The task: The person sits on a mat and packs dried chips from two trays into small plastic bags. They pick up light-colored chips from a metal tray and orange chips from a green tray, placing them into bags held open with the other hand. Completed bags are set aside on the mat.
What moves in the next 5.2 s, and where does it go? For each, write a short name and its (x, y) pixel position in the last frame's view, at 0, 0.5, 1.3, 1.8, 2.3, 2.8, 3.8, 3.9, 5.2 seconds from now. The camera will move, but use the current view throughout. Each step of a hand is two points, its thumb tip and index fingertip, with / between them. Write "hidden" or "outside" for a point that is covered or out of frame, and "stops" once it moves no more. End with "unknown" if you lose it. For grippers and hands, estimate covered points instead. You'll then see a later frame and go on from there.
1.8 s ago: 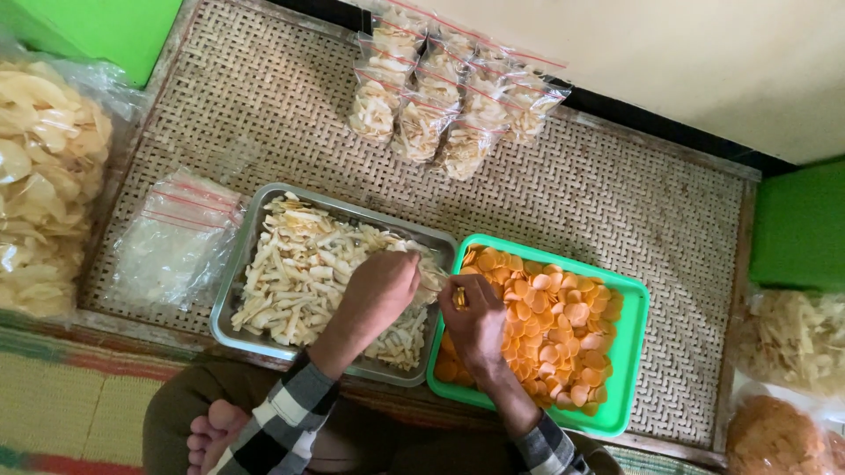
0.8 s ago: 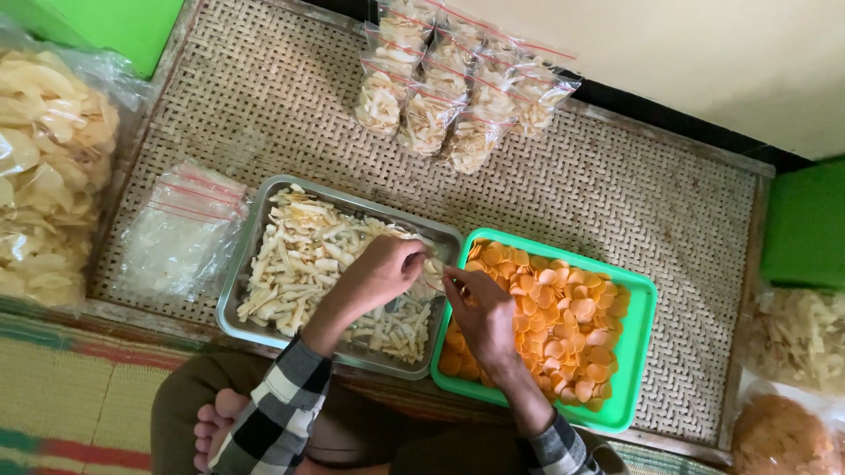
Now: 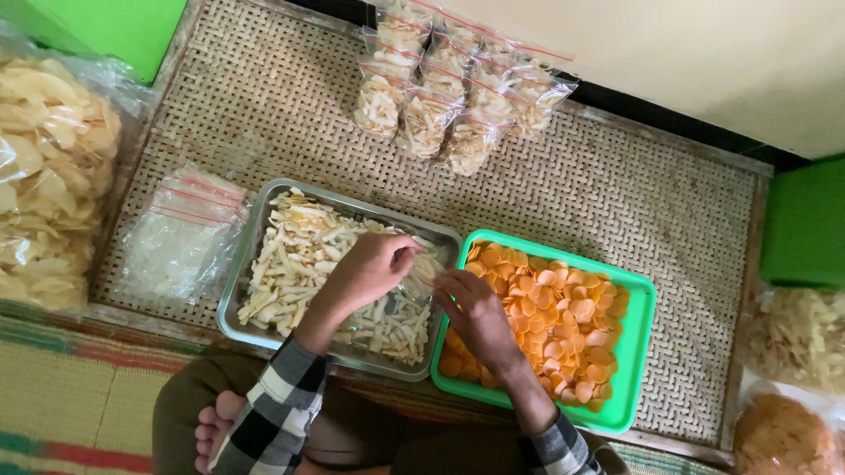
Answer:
small zip bag filled with pale chips: (422, 268) (426, 270) (438, 300) (442, 305) (490, 279) (597, 200) (644, 74) (643, 72) (584, 97)
left hand: (412, 255)/(417, 263) (421, 280)/(422, 260) (421, 272)/(424, 268) (423, 275)/(427, 270) (442, 277)/(443, 237) (443, 268)/(446, 239) (440, 251)/(443, 233) (437, 254)/(441, 235) (392, 261)/(397, 256)
right hand: (433, 292)/(432, 284) (439, 279)/(442, 266) (398, 306)/(418, 264) (416, 304)/(441, 278) (455, 278)/(481, 272) (535, 212)/(565, 210) (581, 104)/(592, 94) (578, 104)/(589, 91) (528, 172)/(535, 164)

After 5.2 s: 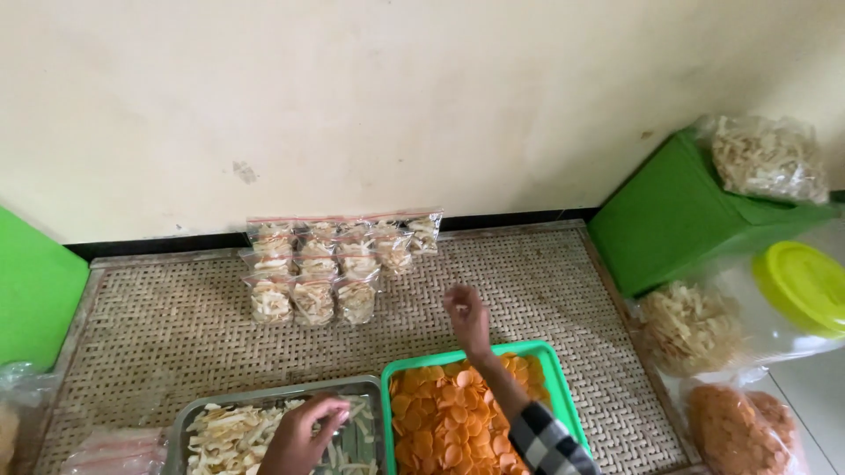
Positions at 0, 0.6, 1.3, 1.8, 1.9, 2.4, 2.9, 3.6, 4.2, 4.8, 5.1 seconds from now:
small clear zip bag with red seal: hidden hidden hidden hidden hidden hidden hidden (166, 419) (173, 424) (208, 432) (322, 402)
left hand: (343, 415)/(350, 408) (309, 464)/(309, 458) (178, 446)/(156, 436) (192, 442)/(171, 435) (183, 440)/(172, 438) (186, 451)/(168, 443) (157, 461)/(153, 467) (154, 457)/(161, 459) (117, 464)/(123, 463) outside (311, 443)/(303, 413)
right hand: (447, 298)/(451, 290) (321, 474)/(318, 460) (353, 440)/(352, 432) (355, 442)/(352, 431) (355, 441)/(353, 431) (352, 444)/(352, 434) (350, 442)/(350, 430) outside (201, 473)/(179, 461) (240, 386)/(222, 400) (324, 386)/(321, 379)

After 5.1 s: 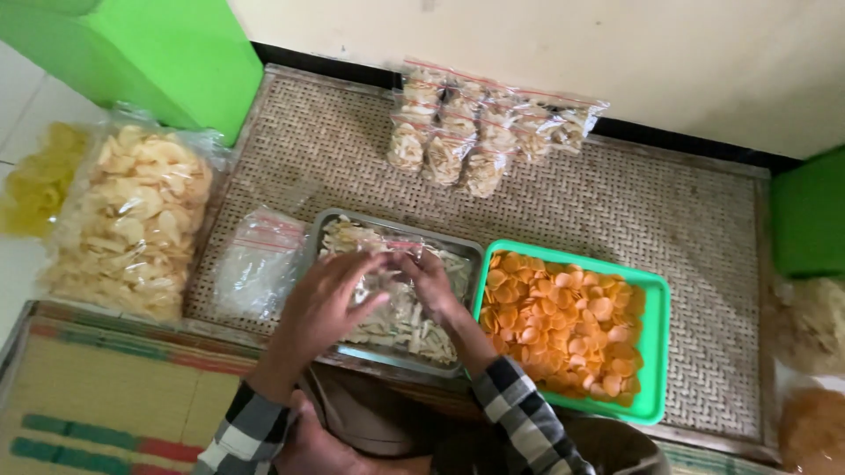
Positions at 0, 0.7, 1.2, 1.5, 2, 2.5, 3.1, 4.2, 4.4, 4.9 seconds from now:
small clear zip bag with red seal: (393, 264) (457, 295) (432, 281) (447, 286) (448, 287) (455, 292) (437, 283) (425, 291) (443, 289) (443, 298)
left hand: (386, 293)/(381, 265) (450, 291)/(449, 306) (437, 282)/(435, 288) (455, 281)/(448, 288) (440, 291)/(429, 299) (440, 280)/(447, 283) (433, 260)/(433, 262) (421, 267)/(418, 278) (435, 271)/(433, 280) (442, 280)/(438, 287)
right hand: (394, 253)/(390, 247) (446, 300)/(447, 289) (449, 286)/(480, 258) (439, 315)/(445, 288) (462, 293)/(460, 294) (463, 294)/(464, 292) (468, 281)/(459, 276) (462, 300)/(465, 293) (463, 298)/(471, 293) (452, 303)/(457, 298)

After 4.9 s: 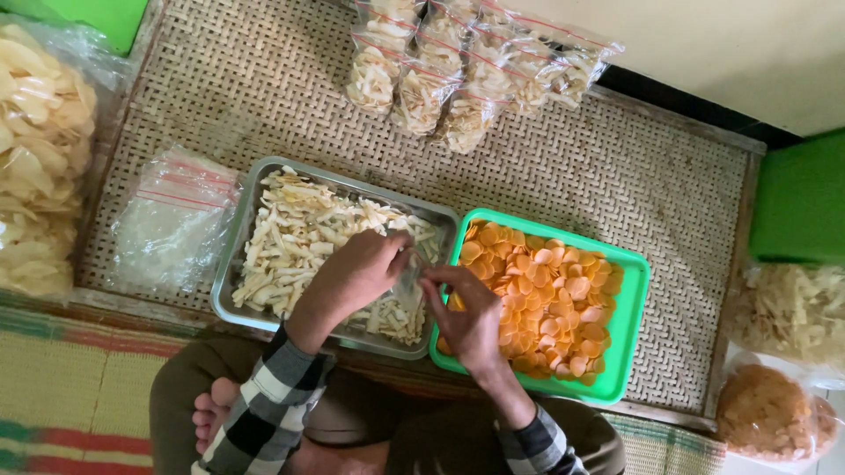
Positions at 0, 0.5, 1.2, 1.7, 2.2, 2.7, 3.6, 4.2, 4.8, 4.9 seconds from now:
small clear zip bag with red seal: (408, 274) (397, 268) (384, 273) (401, 275) (398, 277) (407, 279) (393, 265) (394, 271) (402, 281) (402, 282)
left hand: (408, 254)/(404, 260) (399, 238)/(395, 242) (380, 243)/(375, 250) (400, 259)/(404, 259) (398, 257)/(399, 261) (399, 275)/(412, 261) (387, 241)/(381, 251) (390, 247)/(381, 264) (404, 260)/(398, 272) (403, 261)/(399, 273)
right hand: (419, 282)/(425, 278) (402, 302)/(402, 299) (395, 316)/(393, 310) (416, 280)/(419, 273) (402, 313)/(408, 280) (433, 288)/(426, 288) (393, 300)/(387, 294) (402, 338)/(397, 322) (412, 288)/(418, 288) (407, 287)/(411, 280)

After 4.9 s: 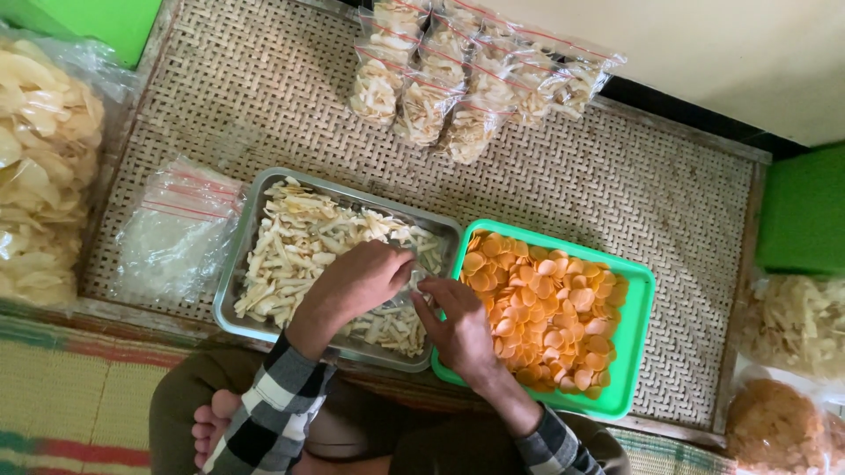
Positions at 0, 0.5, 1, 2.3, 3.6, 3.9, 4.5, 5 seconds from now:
small clear zip bag with red seal: (407, 288) (393, 274) (396, 276) (406, 285) (396, 282) (398, 284) (403, 288) (407, 291)
left hand: (408, 267)/(404, 279) (386, 246)/(382, 259) (390, 244)/(382, 262) (410, 262)/(394, 279) (392, 257)/(386, 266) (394, 255)/(393, 264) (402, 265)/(401, 274) (405, 267)/(403, 274)
right hand: (412, 294)/(416, 287) (398, 322)/(395, 313) (390, 320)/(386, 316) (422, 293)/(424, 292) (396, 322)/(398, 322) (422, 330)/(420, 324) (421, 306)/(427, 304) (432, 322)/(431, 322)

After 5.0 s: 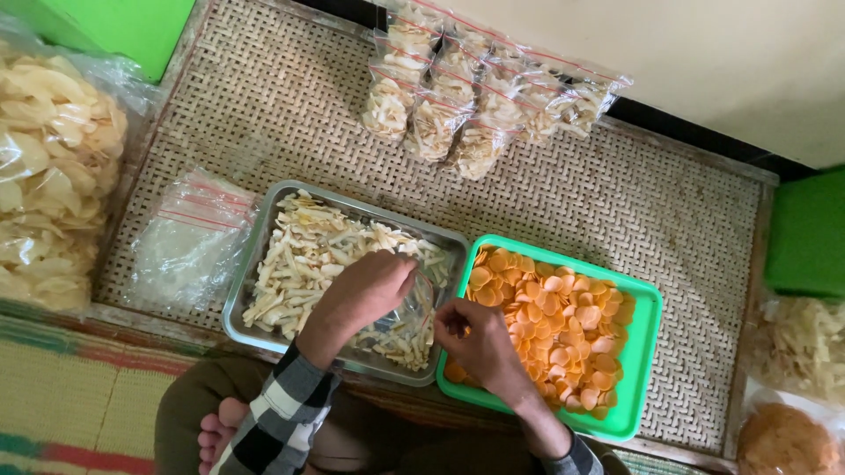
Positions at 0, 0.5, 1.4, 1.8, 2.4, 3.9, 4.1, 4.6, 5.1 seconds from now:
small clear zip bag with red seal: (412, 300) (414, 299) (393, 283) (393, 287) (415, 295) (397, 288) (397, 288) (397, 287) (409, 297)
pale chip stick: hidden hidden hidden hidden hidden hidden hidden (419, 314) (426, 285)
left hand: (411, 276)/(409, 282) (413, 279)/(411, 286) (386, 249)/(386, 264) (390, 258)/(383, 270) (410, 280)/(409, 287) (392, 261)/(388, 269) (391, 258)/(386, 270) (390, 259)/(387, 273) (413, 275)/(410, 286)
right hand: (436, 330)/(435, 330) (444, 304)/(449, 296) (400, 327)/(398, 324) (410, 327)/(408, 311) (429, 309)/(436, 282) (418, 322)/(415, 325) (422, 320)/(421, 319) (423, 331)/(418, 317) (423, 307)/(430, 293)

